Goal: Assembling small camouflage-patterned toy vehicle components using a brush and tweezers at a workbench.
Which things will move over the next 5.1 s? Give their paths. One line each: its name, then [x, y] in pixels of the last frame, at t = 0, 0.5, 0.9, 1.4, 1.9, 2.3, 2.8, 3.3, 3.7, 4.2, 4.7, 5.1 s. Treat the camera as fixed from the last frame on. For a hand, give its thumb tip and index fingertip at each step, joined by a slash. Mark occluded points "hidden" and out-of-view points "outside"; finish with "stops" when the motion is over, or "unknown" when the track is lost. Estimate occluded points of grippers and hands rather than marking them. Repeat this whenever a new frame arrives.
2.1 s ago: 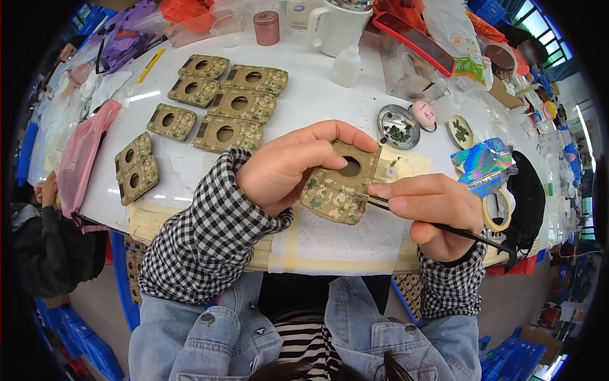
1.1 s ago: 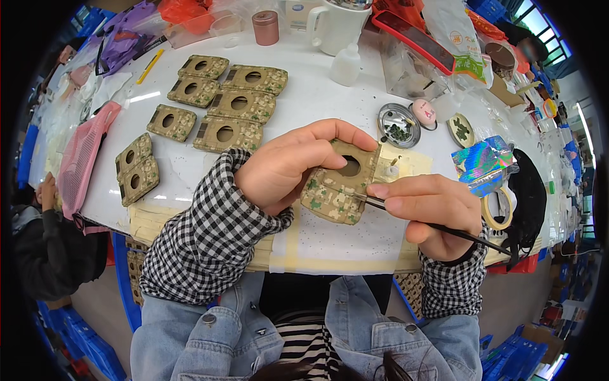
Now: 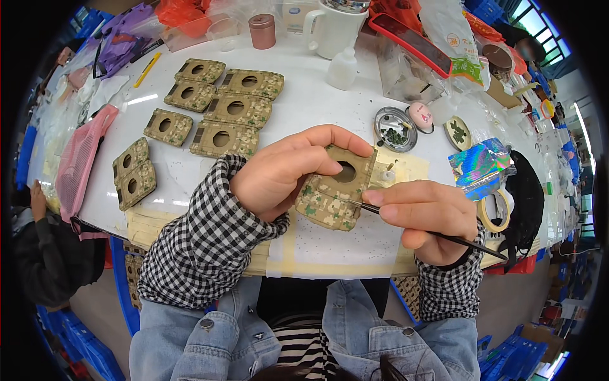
camouflage toy tank hull: [336, 189] [335, 189] [335, 189] hidden hidden hidden [335, 190] [336, 153] [331, 147] [328, 153] [331, 160] [349, 111]
black tweezers: [434, 232] [433, 232] [433, 231] [433, 231] [432, 232] [432, 232] [432, 231] [486, 174] [471, 167] [448, 172] [437, 187] [470, 159]

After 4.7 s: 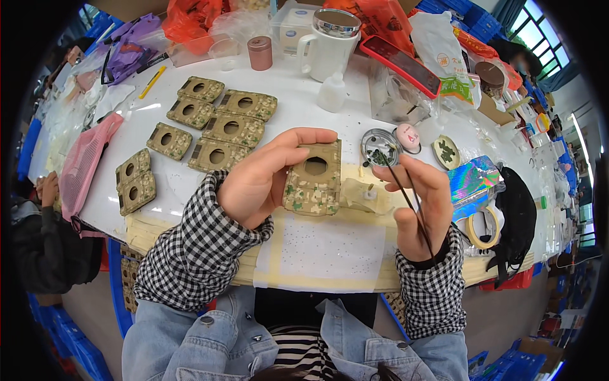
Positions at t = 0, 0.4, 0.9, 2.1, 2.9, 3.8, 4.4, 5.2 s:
camouflage toy tank hull: [314, 178] [331, 133] [317, 165] [324, 174] stops
black tweezers: [411, 203] [441, 176] [414, 211] stops
left hand: [302, 142]/[332, 137] [315, 106]/[338, 88] [304, 139]/[326, 123] [311, 151]/[334, 131] stops
right hand: [393, 213]/[405, 154] [397, 169]/[398, 144] [373, 226]/[371, 179] [370, 217]/[361, 192] [372, 215]/[364, 191] [372, 212]/[364, 192] unknown

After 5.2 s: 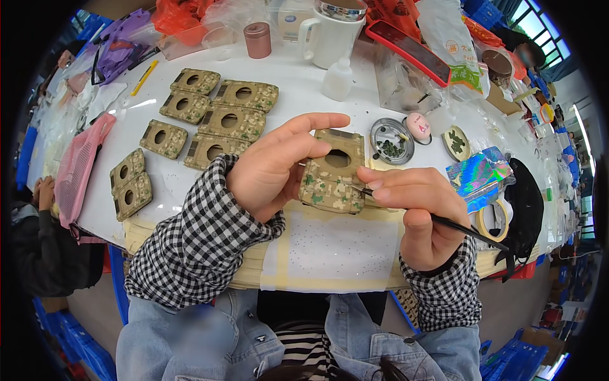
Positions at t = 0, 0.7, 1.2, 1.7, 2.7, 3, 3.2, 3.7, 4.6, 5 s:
camouflage toy tank hull: [333, 170] [333, 171] [334, 172] [333, 162] [331, 140] [339, 154] [346, 172] [347, 177] [348, 177] [340, 170]
black tweezers: [434, 218] [435, 216] [437, 217] [437, 219] [412, 197] [469, 201] [454, 203] [443, 204] [441, 201] [454, 193]
right hand: [388, 217]/[379, 194] [396, 216]/[383, 196] [395, 217]/[382, 196] [396, 218]/[382, 197] [385, 187]/[394, 176] [433, 176]/[440, 166] [413, 189]/[418, 179] [401, 189]/[407, 185] [401, 188]/[408, 184] [430, 164]/[430, 165]

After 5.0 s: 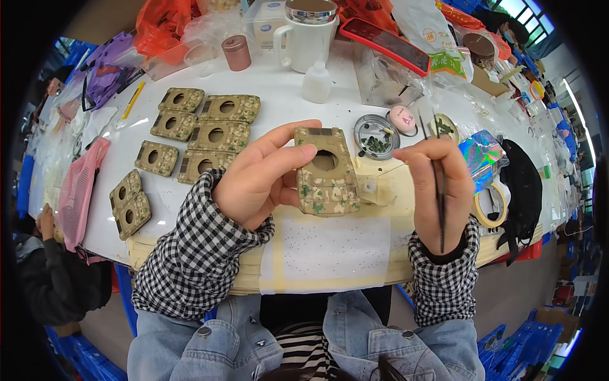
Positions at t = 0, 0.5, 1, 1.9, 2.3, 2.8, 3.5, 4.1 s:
camouflage toy tank hull: [325, 171] [318, 167] [314, 137] [210, 218] [202, 214] stops
black tweezers: [439, 181] [401, 186] [435, 168] [446, 162] [446, 166] stops
left hand: [306, 149]/[323, 131] [299, 146]/[325, 134] [284, 115]/[299, 102] [212, 242]/[193, 181] [171, 203]/[176, 198] [223, 208]/[241, 213] [151, 181]/[170, 137] [183, 172]/[194, 140]
right hand: [411, 155]/[411, 157] [378, 172]/[386, 165] [409, 144]/[411, 134] [428, 135]/[421, 126] [427, 134]/[421, 127] [433, 135]/[424, 126] stops

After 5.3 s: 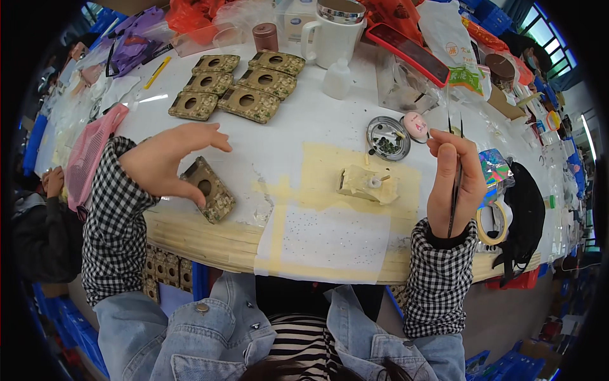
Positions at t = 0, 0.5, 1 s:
camouflage toy tank hull: [209, 190] [196, 174] [198, 170]
left hand: [202, 193]/[225, 150] [178, 187]/[202, 151] [134, 213]/[133, 152]

